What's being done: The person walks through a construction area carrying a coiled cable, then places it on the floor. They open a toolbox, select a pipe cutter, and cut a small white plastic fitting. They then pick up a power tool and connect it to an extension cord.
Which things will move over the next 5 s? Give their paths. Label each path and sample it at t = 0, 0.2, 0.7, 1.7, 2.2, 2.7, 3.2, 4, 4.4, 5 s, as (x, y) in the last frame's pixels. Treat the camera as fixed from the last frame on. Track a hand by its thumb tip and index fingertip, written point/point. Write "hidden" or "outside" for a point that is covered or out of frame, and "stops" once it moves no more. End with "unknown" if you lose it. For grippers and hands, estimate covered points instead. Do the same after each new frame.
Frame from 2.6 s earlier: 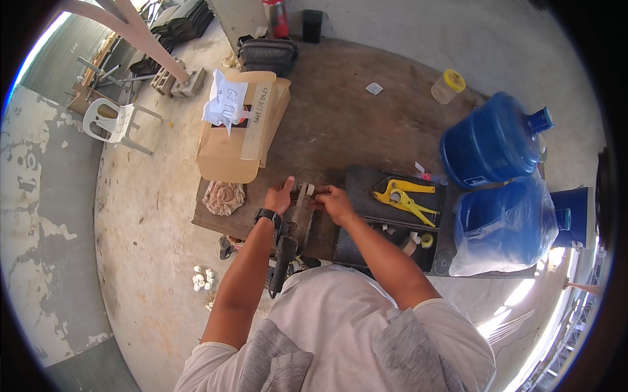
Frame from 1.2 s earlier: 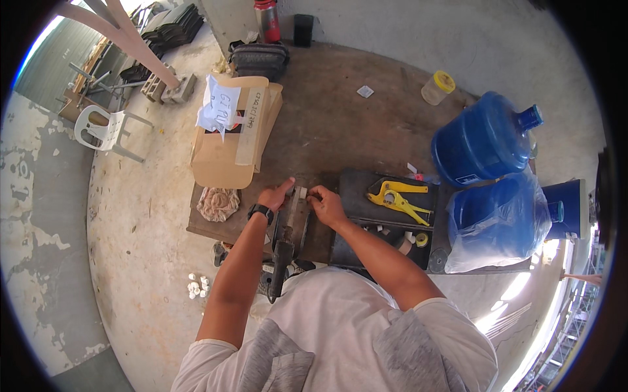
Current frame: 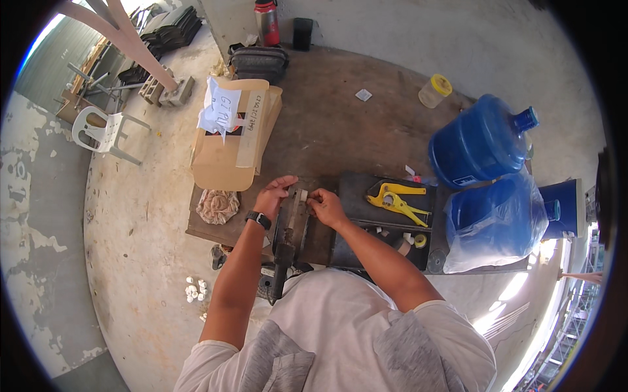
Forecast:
left hand: (283, 180)/(290, 179) (286, 184)/(285, 189) (290, 185)/(290, 181) (288, 185)/(287, 181) (290, 185)/(289, 179) (289, 179)/(287, 177) (287, 182)/(287, 181) (290, 189)/(292, 180) (294, 202)/(290, 183) (299, 202)/(283, 184)

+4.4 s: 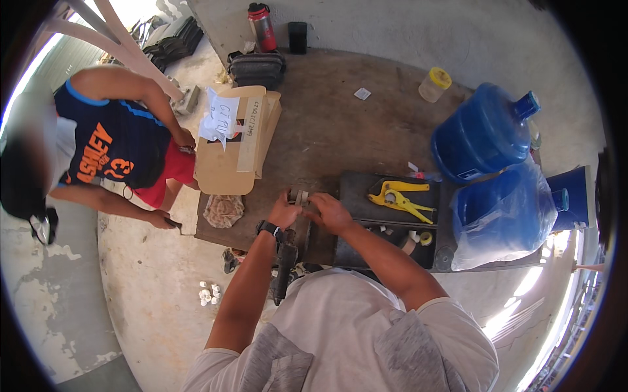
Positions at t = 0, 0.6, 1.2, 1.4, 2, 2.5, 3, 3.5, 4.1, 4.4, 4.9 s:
slim yellow pipe cutter: (404, 204) (404, 204) (404, 204) (404, 204) (404, 204) (404, 204) (404, 204) (404, 204) (404, 204) (389, 186) (319, 197)
left hand: (298, 207)/(294, 188) (302, 206)/(287, 189) (300, 203)/(288, 189) (300, 204)/(288, 189) (303, 204)/(289, 189) (304, 204)/(288, 188) (305, 203)/(288, 188) (306, 204)/(288, 189) (303, 206)/(290, 188) (303, 201)/(284, 188) (273, 222)/(263, 216)
right hand: (307, 212)/(311, 200) (304, 208)/(310, 203) (304, 201)/(311, 200) (303, 200)/(310, 199) (307, 202)/(309, 197) (309, 204)/(310, 200) (308, 201)/(311, 198) (346, 228)/(348, 225) (396, 200)/(401, 196) (379, 192)/(389, 183) (313, 182)/(319, 177)

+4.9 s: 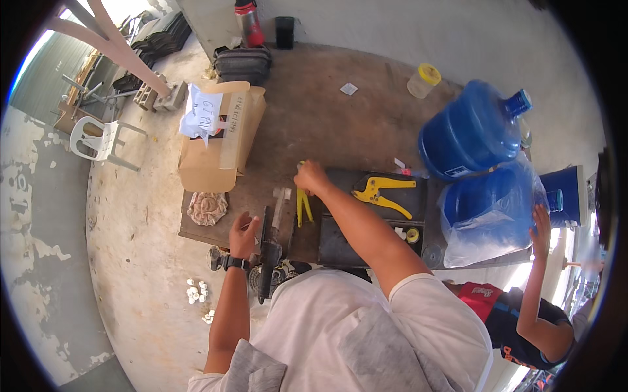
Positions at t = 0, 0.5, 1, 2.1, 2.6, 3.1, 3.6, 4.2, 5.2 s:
large yellow ratchet pipe cutter: (379, 193) (376, 191) (383, 199) (356, 237) (359, 231) (359, 231) hidden hidden hidden
black metal toolbox with hinged lid: (372, 220) (372, 220) (372, 220) (372, 220) (368, 221) (374, 210) (380, 227) (357, 242) (357, 242)
left hand: (257, 219)/(246, 213) (242, 232)/(238, 228) (276, 221)/(267, 208) (297, 223)/(291, 209) (329, 261)/(323, 249) (325, 253)/(316, 252) (315, 257)/(308, 245) (261, 298)/(257, 286) (283, 258)/(275, 253)
right hand: (297, 178)/(304, 174) (381, 196)/(378, 177) (388, 213)/(383, 183) (360, 251)/(359, 238) (373, 179)/(372, 176) (388, 160)/(386, 156) (382, 255)/(384, 241) (329, 241)/(335, 232) (328, 184)/(332, 176)

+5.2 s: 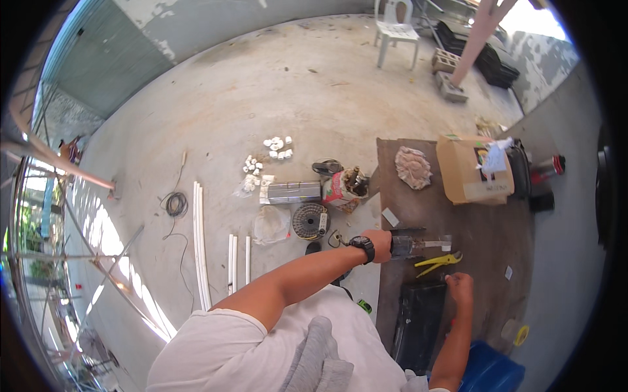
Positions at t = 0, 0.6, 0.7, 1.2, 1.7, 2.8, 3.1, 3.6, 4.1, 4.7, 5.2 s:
pipe welding tool with black handle and cord: (408, 246) (239, 222) (201, 234) (115, 268) (54, 264) (117, 265) (108, 232) (105, 209) (115, 216) (161, 169) (185, 144)
left hand: (383, 253)/(382, 242) (255, 251)/(254, 247) (227, 251)/(228, 251) (138, 264)/(140, 265) (65, 266)/(68, 262) (133, 263)/(137, 266) (126, 230)/(130, 232) (121, 200)/(126, 201) (130, 208)/(133, 206) (178, 169)/(182, 172) (197, 150)/(196, 156)
right hand: (448, 279)/(452, 279) (440, 251)/(447, 252) (443, 250)/(450, 250) (289, 236)/(297, 226) (205, 240)/(219, 245) (197, 159)/(198, 141) (194, 151)/(194, 136) (173, 138)/(171, 132) (155, 131)/(160, 131) (177, 125)/(182, 129) (207, 152)/(208, 153)

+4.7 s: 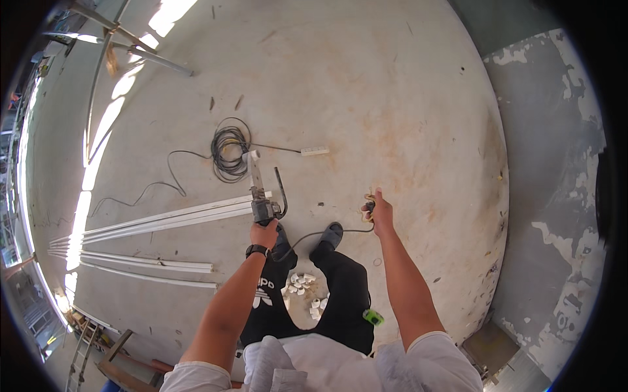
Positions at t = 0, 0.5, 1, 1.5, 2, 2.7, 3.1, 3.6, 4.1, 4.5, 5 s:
pipe welding tool with black handle and cord: (261, 204) (342, 168) (360, 162) stops
white extension cord power strip: (315, 151) (315, 151) (320, 149) (315, 156) (300, 170) (301, 176) (307, 170) (305, 168) (305, 168) (307, 165) (309, 160)
left hand: (275, 218)/(271, 223) (333, 181)/(324, 174) (319, 152)/(314, 140) (301, 158)/(302, 148) (289, 168)/(298, 159) (300, 177)/(300, 167) (303, 168)/(299, 161) (304, 149)/(302, 163) (308, 162)/(300, 159) (307, 157)/(301, 153) (307, 157)/(299, 146)
right hand: (373, 190)/(365, 195) (324, 221)/(324, 211) (322, 193)/(320, 194) (318, 180)/(319, 180) (306, 175)/(308, 175) (309, 175)/(309, 179) (314, 181)/(319, 169) (314, 171)/(318, 170) (307, 171)/(316, 167) (310, 170)/(314, 162) (310, 165)/(317, 162)

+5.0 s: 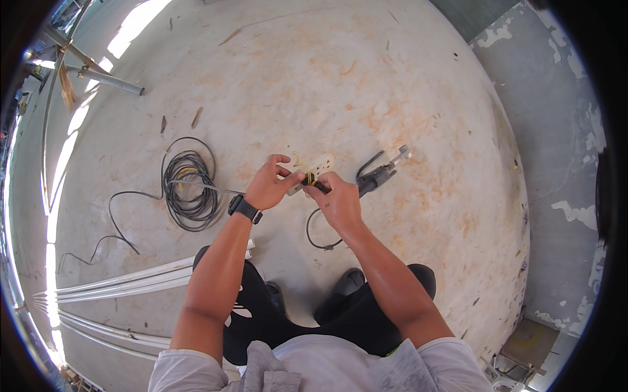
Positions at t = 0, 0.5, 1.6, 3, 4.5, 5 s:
white extension cord power strip: (309, 173) (314, 166) (304, 184) (285, 166) (284, 169) (286, 174)
left hand: (302, 176)/(286, 162) (302, 177)/(298, 166) (305, 200)/(302, 178) (270, 172)/(281, 173) (278, 171)/(278, 162) (284, 176)/(285, 164)
right hand: (309, 188)/(319, 182) (310, 185)/(317, 175) (318, 185)/(320, 175) (284, 186)/(294, 157) (303, 174)/(307, 148) (300, 173)/(300, 165)

